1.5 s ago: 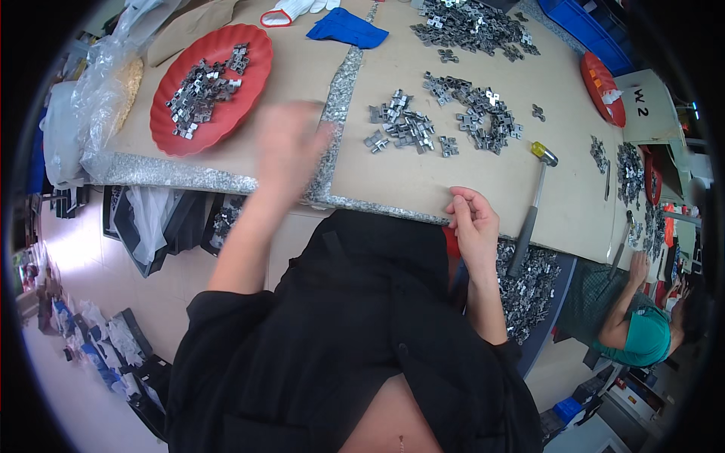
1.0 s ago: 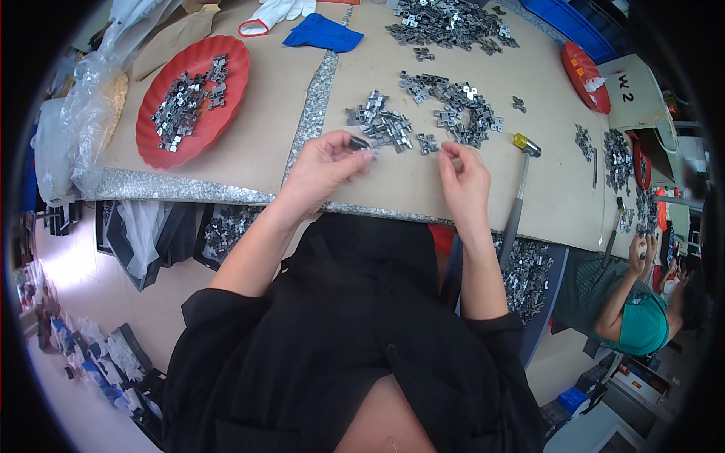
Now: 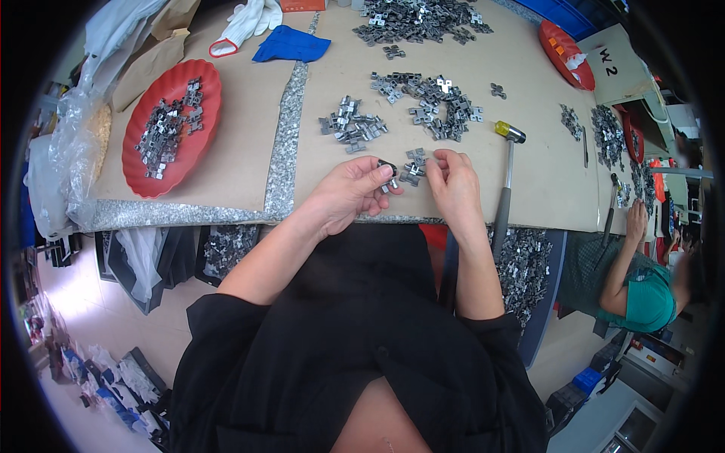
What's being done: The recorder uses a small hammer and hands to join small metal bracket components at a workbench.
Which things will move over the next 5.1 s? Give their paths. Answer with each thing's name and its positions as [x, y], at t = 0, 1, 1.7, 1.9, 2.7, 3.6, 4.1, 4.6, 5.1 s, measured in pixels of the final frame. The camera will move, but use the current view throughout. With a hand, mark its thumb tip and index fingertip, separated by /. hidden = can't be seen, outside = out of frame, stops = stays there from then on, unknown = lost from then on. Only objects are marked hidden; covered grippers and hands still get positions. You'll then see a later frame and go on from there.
small metal hinge bracket: [390, 183] [407, 169] [428, 172] [428, 174] [432, 176] [577, 163] [582, 168] [581, 170] hidden
cross-shaped metal bracket plate: [411, 173] [451, 177] [453, 173] [451, 174] [455, 175] [594, 170] [596, 173] [594, 175] hidden
cross-shaped metal bracket plate: [417, 157] hidden hidden hidden hidden [475, 181] hidden hidden hidden
left hand: [389, 168]/[398, 177] [395, 163]/[400, 162] [417, 166]/[418, 164] [417, 168]/[420, 158] [426, 170]/[433, 168] [568, 175]/[574, 162] [570, 178]/[578, 166] [570, 182]/[578, 168] [569, 185]/[580, 175]
right hand: [428, 169]/[440, 154] [441, 178]/[441, 170] [445, 178]/[444, 170] [443, 177]/[442, 166] [465, 178]/[459, 167] [568, 184]/[566, 175] [574, 183]/[572, 176] [571, 185]/[571, 178] [568, 188]/[568, 180]

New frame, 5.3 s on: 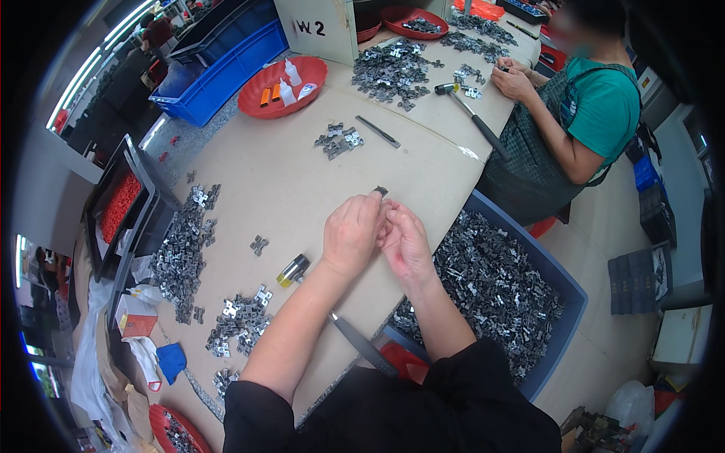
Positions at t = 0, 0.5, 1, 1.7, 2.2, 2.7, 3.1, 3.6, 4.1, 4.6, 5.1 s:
left hand: [385, 215]/[379, 198] [383, 216]/[378, 196] [386, 234]/[395, 223] [378, 225]/[350, 187] [367, 245]/[383, 234] [363, 243]/[373, 236] [359, 252]/[374, 243] [355, 257]/[373, 227] [337, 293]/[349, 261] [304, 401]/[302, 404] [277, 422]/[285, 427]
right hand: [391, 212]/[385, 206] [390, 213]/[385, 207] [418, 210]/[386, 210] [385, 213]/[376, 201] [392, 229]/[383, 206] [382, 234]/[372, 210] [395, 235]/[392, 208] [405, 267]/[398, 229] [381, 291]/[374, 258] [310, 396]/[293, 383] [285, 422]/[275, 411]

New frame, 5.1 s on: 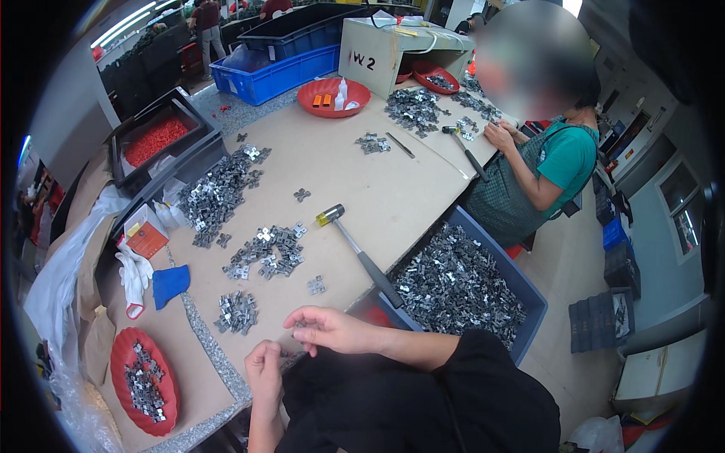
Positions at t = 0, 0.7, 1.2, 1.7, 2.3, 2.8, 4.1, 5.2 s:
cross-shaped metal bracket plate: [316, 284] [316, 284] [316, 284] [304, 302] [304, 314] [303, 316] [300, 318] [288, 299]
left hand: [279, 346]/[286, 354] [295, 329]/[289, 319] [289, 315]/[284, 309] [294, 312]/[296, 306] [297, 313]/[301, 312] [300, 314]/[303, 313] [296, 321]/[295, 328] [295, 317]/[270, 297]
right hand: [298, 333]/[285, 328] [299, 323]/[291, 317] [345, 269]/[344, 262] [312, 293]/[313, 290] [310, 305]/[313, 302] [310, 308]/[317, 305] [300, 314]/[302, 317] [377, 267]/[387, 241]

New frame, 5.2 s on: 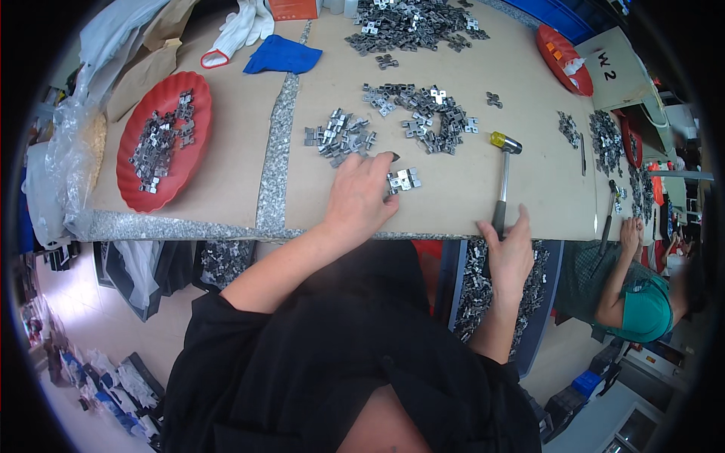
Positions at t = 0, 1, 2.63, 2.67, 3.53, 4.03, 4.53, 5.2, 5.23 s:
small hammer with yellow and black head: [502, 198] [443, 239] [514, 205] stops
small metal hinge bracket: [397, 182] [401, 182] [443, 230] [440, 228] hidden hidden hidden hidden hidden
cross-shaped metal bracket plate: [411, 178] [411, 182] [449, 232] [447, 230] hidden hidden hidden hidden hidden
small metal hinge bracket: hidden hidden hidden hidden hidden [359, 171] [428, 181] [404, 187] [405, 187]
left hand: [392, 196]/[389, 157] [401, 197]/[392, 168] [429, 242]/[436, 216] [424, 241]/[432, 215] [370, 159]/[360, 123] [360, 189]/[356, 176] [417, 172]/[422, 181] [401, 186]/[406, 184] [401, 187]/[406, 184]
right hand: [495, 225]/[520, 216] [449, 279]/[453, 264] [468, 220]/[454, 213] [463, 218]/[447, 211] [432, 224]/[424, 218] [427, 215]/[419, 211] [467, 182]/[460, 175] [452, 156]/[458, 151] [449, 158]/[456, 152]

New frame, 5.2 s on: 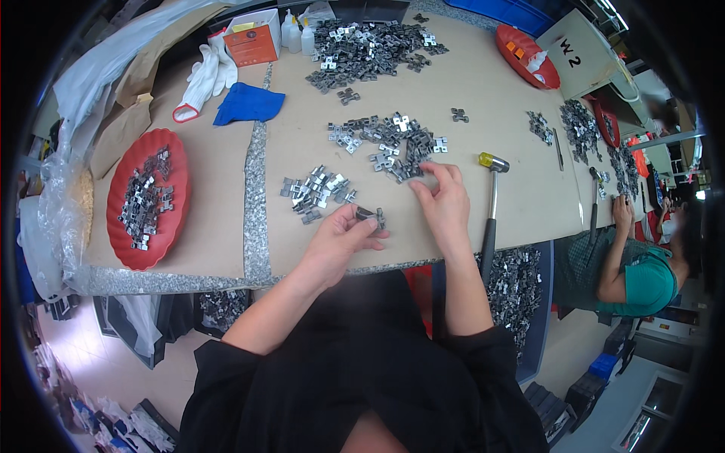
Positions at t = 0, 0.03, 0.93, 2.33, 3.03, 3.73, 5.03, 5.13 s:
cross-shaped metal bracket plate: [417, 170] [415, 168] [430, 198] [391, 242] stops
left hand: [376, 220]/[381, 216] [376, 221]/[381, 216] [372, 219]/[378, 213] [382, 230]/[384, 237] [382, 226]/[387, 233] [389, 238]/[387, 231] [389, 231]/[381, 248] [389, 229]/[383, 245]
right hand: [423, 180]/[429, 173] [421, 182]/[427, 174] [418, 202]/[423, 190] [399, 239]/[392, 219] [400, 237]/[393, 228] [400, 231]/[395, 233] stops

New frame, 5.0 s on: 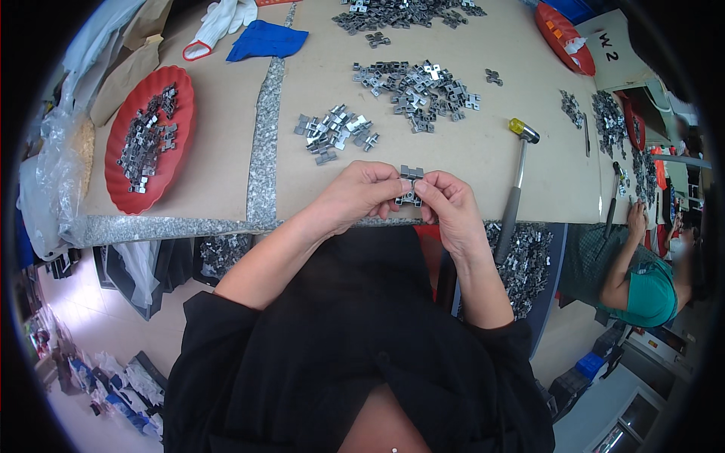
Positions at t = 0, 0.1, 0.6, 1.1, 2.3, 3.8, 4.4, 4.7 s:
small hammer with yellow and black head: [517, 186] [517, 186] [517, 186] [514, 206] [494, 210] [509, 175] stops
small metal hinge bracket: [410, 176] [411, 175] [399, 163] [405, 167] [408, 169] hidden hidden hidden
cross-shaped metal bracket plate: [409, 196] [410, 195] [412, 157] [419, 163] [422, 164] hidden hidden hidden
cross-shaped metal bracket plate: hidden hidden hidden hidden hidden hidden [446, 138] [431, 169]
left hand: [411, 183]/[400, 200] [412, 181]/[402, 198] [406, 183]/[392, 159] [404, 182]/[396, 145] [408, 183]/[401, 141] [367, 141]/[376, 124] [401, 162]/[406, 164] [405, 167]/[409, 171]
right hand: [421, 183]/[418, 188] [422, 182]/[419, 186] [470, 187]/[485, 183] [502, 246]/[503, 243] [487, 255]/[493, 246] [440, 161]/[441, 151] [439, 147]/[447, 135] [427, 179]/[428, 161]

